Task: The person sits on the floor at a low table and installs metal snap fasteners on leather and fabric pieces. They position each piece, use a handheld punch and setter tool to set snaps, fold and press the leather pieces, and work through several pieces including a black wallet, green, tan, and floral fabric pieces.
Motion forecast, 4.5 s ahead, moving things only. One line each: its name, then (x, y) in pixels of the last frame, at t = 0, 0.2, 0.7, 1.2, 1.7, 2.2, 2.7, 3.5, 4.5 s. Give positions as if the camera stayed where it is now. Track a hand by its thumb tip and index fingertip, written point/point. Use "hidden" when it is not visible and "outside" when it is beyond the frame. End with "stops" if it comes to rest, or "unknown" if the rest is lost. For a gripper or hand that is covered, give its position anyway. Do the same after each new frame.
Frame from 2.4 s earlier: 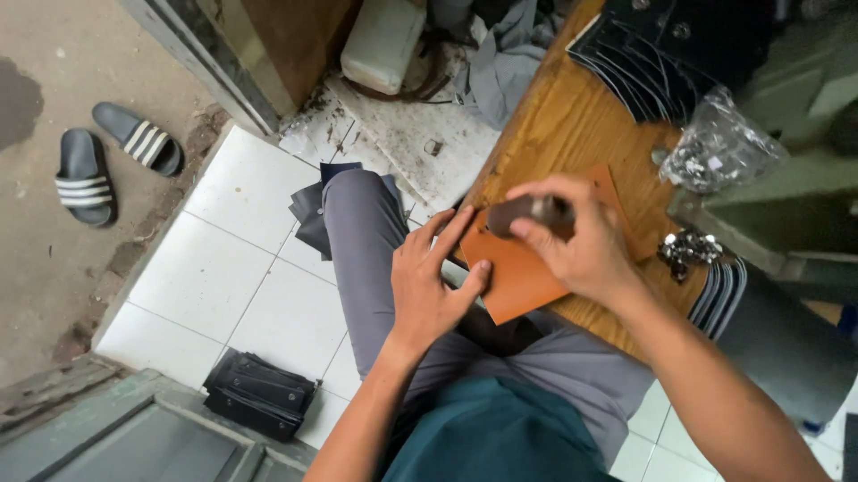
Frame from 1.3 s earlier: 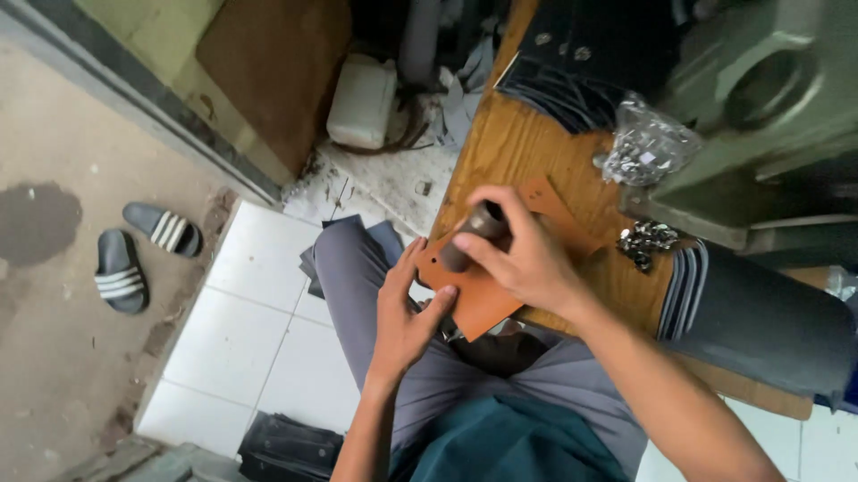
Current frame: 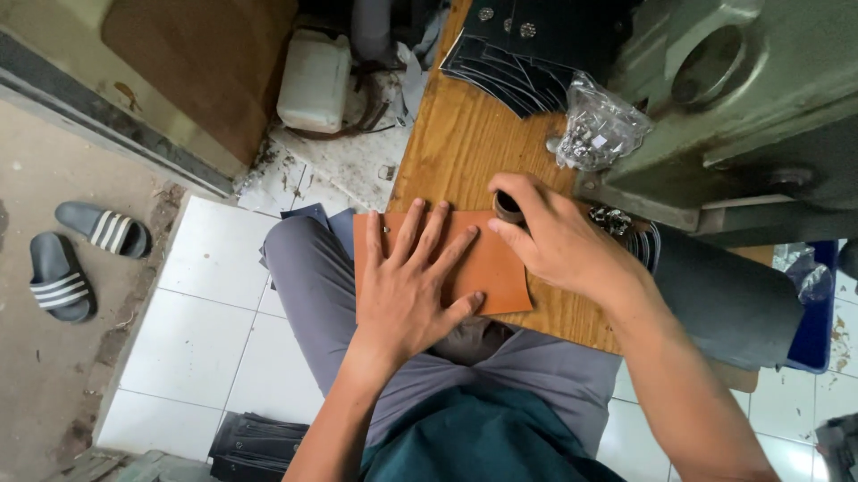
brown metal tube tool: (509, 209) (519, 203) (533, 196) (536, 204) (540, 212) (524, 213) (511, 208) (517, 220) (528, 273)
black leather piece with tan backing: (445, 262) (444, 262) (441, 261) (438, 258) (435, 260) (435, 261) (436, 258) (435, 262) (462, 278)
left hand: (478, 296)/(474, 228) (479, 294)/(474, 226) (477, 291)/(473, 223) (475, 291)/(471, 221) (474, 292)/(469, 220) (473, 291)/(464, 227) (479, 287)/(446, 213) (477, 291)/(456, 209) (414, 299)/(411, 266)
right hand: (499, 223)/(489, 182) (502, 221)/(495, 179) (493, 198)/(504, 192) (489, 168)/(488, 205) (589, 170)/(568, 196) (579, 167)/(560, 193) (527, 178)/(518, 197) (532, 193)/(522, 214) (567, 252)/(549, 279)

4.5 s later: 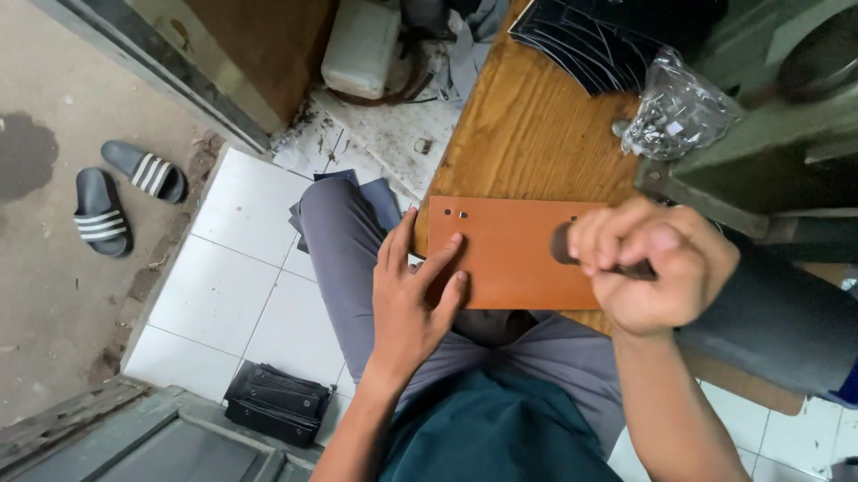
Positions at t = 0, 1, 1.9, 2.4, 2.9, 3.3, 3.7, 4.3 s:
brown metal tube tool: (601, 254) (493, 204) (599, 161) stops
black leather piece with tan backing: (517, 253) (514, 257) (513, 261) (468, 273) (493, 293) (503, 290) (480, 223) (501, 108)
left hand: (463, 270)/(463, 235) (460, 267)/(464, 236) (446, 265)/(398, 226) (389, 283)/(385, 253) (411, 268)/(430, 280) (451, 249)/(452, 255) (418, 248)/(415, 249) (434, 187)/(447, 182)
right hand: (660, 233)/(629, 263) (490, 156)/(483, 198) (614, 102)/(592, 146) (472, 356)/(487, 260) (550, 322)/(536, 322) (550, 317)/(533, 299) (546, 321)/(538, 290) (643, 311)/(649, 285)

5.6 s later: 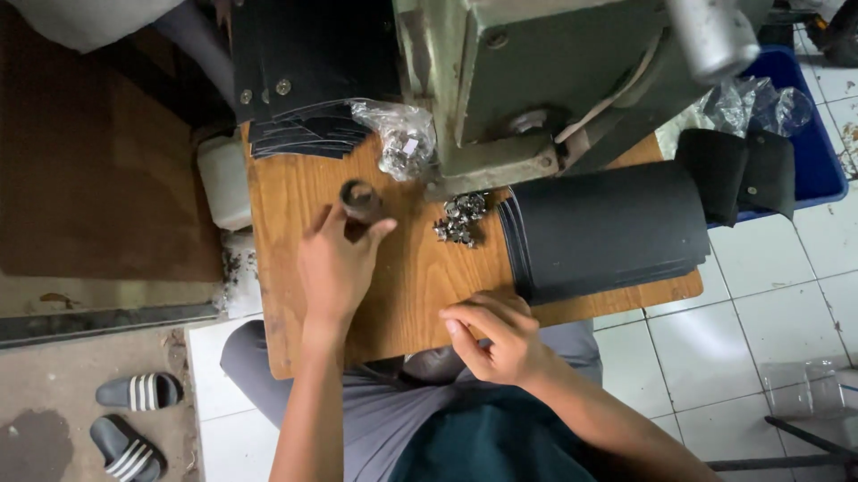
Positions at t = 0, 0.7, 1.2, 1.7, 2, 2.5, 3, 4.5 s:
brown metal tube tool: (361, 205) (374, 176) stops
black leather piece with floral backing: (610, 225) (610, 225) (605, 236) (593, 265) (373, 340) (331, 282) (347, 281) (350, 286)
metal snap fastener: hidden hidden hidden hidden hidden hidden (473, 231) (411, 324)
metal snap fastener: hidden hidden hidden hidden hidden hidden (485, 226) (422, 320)
left hand: (396, 225)/(358, 203) (529, 297)/(516, 261) (541, 305)/(518, 267) (466, 341)/(468, 316) (264, 397)/(291, 394) (300, 309)/(232, 296) (333, 325)/(284, 303) (405, 337)/(398, 328)
right hand: (451, 315)/(440, 315) (666, 260)/(693, 233) (692, 266)/(707, 239) (680, 306)/(709, 272) (486, 335)/(491, 294) (447, 247)/(448, 221) (469, 241)/(470, 222) (427, 332)/(421, 319)

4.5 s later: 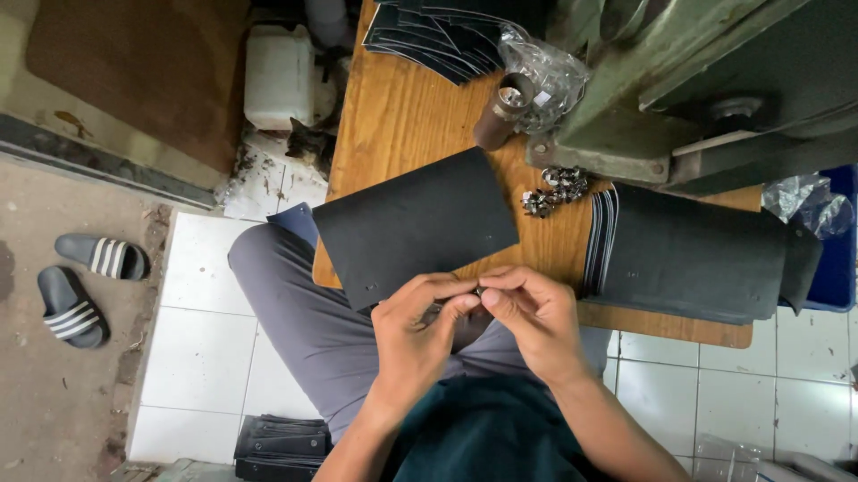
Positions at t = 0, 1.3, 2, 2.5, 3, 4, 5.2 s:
black leather piece with floral backing: (416, 226) (416, 226) (416, 226) (416, 226) (416, 226) (420, 228) (390, 212)
metal snap fastener: (477, 289) (484, 310) (448, 298) (457, 309) (432, 318) (413, 289) (386, 308)
metal snap fastener: (480, 289) (489, 310) (525, 264) (552, 230) stops
left hand: (472, 300)/(470, 289) (478, 314)/(477, 316) (439, 295)/(447, 302) (447, 308)/(443, 311) (416, 327)/(412, 309) (331, 279)/(325, 253) (338, 300)/(362, 329)
right hand: (486, 303)/(482, 287) (493, 316)/(492, 314) (535, 240)/(541, 221) (471, 317)/(467, 297) (451, 319)/(446, 304) (417, 290)/(415, 279) (386, 305)/(389, 303)

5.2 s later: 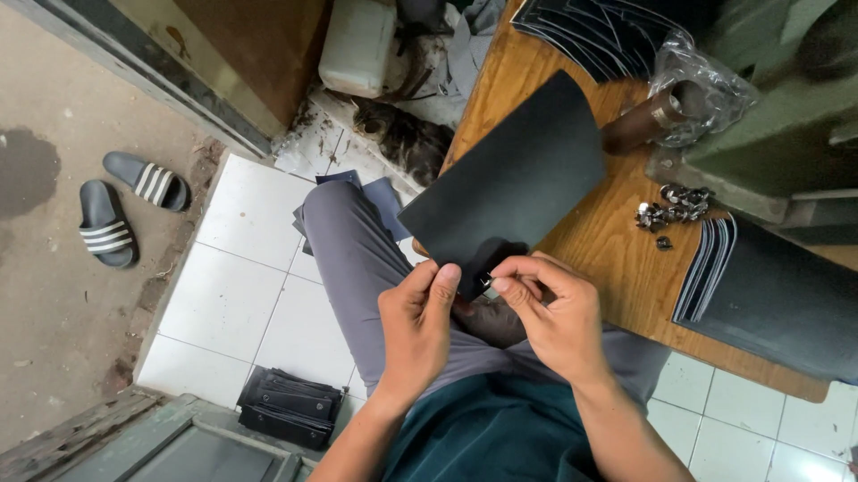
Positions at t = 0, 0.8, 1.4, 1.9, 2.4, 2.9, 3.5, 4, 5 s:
black leather piece with floral backing: (507, 187) (516, 188) (492, 192) (446, 208) (446, 209) (449, 206) (443, 215) (422, 216) (442, 223)
metal snap fastener: (489, 283) (489, 283) (483, 271) (454, 271) (427, 270) (403, 270) (382, 271) (362, 273) (380, 285)
metal snap fastener: (664, 242) (664, 242) (664, 242) (643, 240) (622, 237) (617, 243) (589, 252) (529, 268) (545, 274)
left hand: (455, 263)/(469, 298) (460, 272)/(470, 281) (476, 276)/(466, 275) (402, 259)/(393, 238) (399, 261)/(390, 231) (395, 261)/(392, 235) (401, 285)/(383, 245) (477, 291)/(478, 282) (493, 269)/(496, 313)
right hand: (491, 279)/(492, 278) (498, 288)/(524, 255) (499, 281)/(514, 243) (662, 242)/(667, 233) (619, 249)/(632, 221) (618, 253)/(625, 245) (597, 268)/(596, 254) (532, 287)/(535, 273) (544, 279)/(547, 273)

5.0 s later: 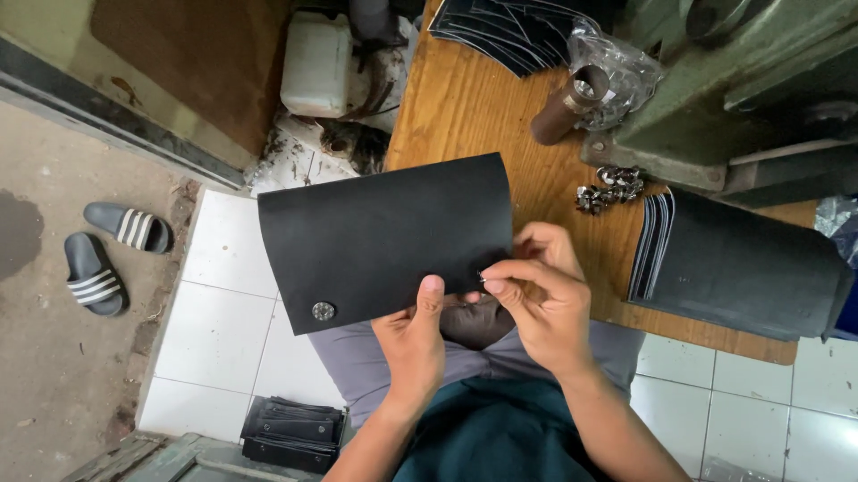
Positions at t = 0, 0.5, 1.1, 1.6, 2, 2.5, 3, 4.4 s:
brown metal tube tool: (568, 106) (568, 106) (568, 106) (568, 106) (564, 100) (530, 131) (443, 202) (416, 198)
black leather piece with floral backing: (387, 241) (398, 265) (411, 269) (455, 213) (445, 210) (458, 231) (470, 233) (461, 237)
metal snap fastener: (323, 311) (346, 345) (342, 326) hidden hidden hidden hidden hidden
metal snap fastener: (483, 278) (488, 276) (516, 271) hidden hidden hidden hidden hidden
left hand: (434, 280)/(445, 322) (450, 295)/(455, 279) (470, 338)/(494, 313) (457, 321)/(470, 293) (377, 259)/(357, 233) (395, 260)/(380, 233) (418, 244)/(393, 205) (413, 245)/(388, 209)
right hand: (483, 284)/(485, 277) (495, 283)/(508, 226) (522, 303)/(511, 256) (536, 180)/(543, 188) (540, 110)/(592, 53) (512, 137)/(535, 92) (414, 180)/(423, 204) (383, 188)/(398, 217)

